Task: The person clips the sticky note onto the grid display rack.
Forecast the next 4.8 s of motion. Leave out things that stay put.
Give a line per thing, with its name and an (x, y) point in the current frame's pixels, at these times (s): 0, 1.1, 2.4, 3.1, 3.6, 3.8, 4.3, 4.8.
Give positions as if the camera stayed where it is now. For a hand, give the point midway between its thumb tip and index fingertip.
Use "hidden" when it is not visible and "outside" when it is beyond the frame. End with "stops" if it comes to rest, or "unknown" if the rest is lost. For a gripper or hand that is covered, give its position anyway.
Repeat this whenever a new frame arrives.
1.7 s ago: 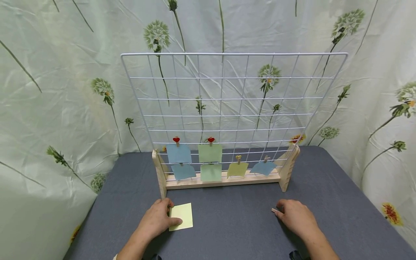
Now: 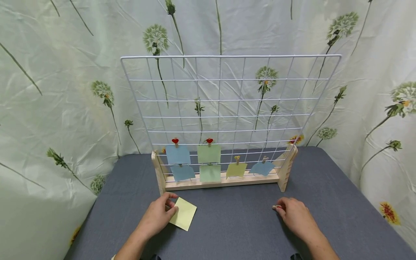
pale yellow sticky note: (183, 214) (190, 209) (205, 201) (212, 196) (217, 191) (219, 189) (223, 182) (227, 175)
small wooden clothespin: (276, 207) (277, 206) (272, 194) (269, 189) (266, 185) (265, 183) (265, 180) (262, 174)
left hand: (175, 206) (183, 203) (196, 198) (200, 195) (206, 191) (209, 188) (213, 183) (218, 175)
right hand: (276, 209) (278, 206) (274, 197) (272, 193) (268, 189) (267, 186) (267, 182) (264, 177)

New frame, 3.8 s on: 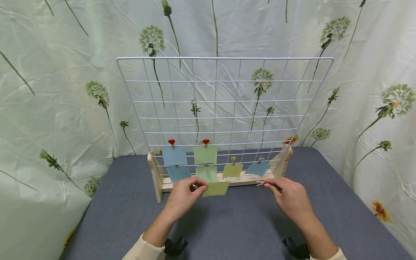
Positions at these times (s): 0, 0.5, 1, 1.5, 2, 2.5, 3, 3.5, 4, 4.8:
pale yellow sticky note: (216, 189) (220, 183) (224, 175) (228, 172) (231, 167) (234, 160) (236, 156) stops
small wooden clothespin: (261, 183) (261, 180) (258, 175) (257, 170) (251, 159) (246, 150) (244, 146) (240, 144) stops
left hand: (205, 188) (210, 183) (215, 176) (217, 172) (221, 167) (226, 160) (228, 156) stops
right hand: (263, 186) (263, 183) (260, 177) (260, 172) (254, 161) (248, 150) (246, 146) (241, 144) stops

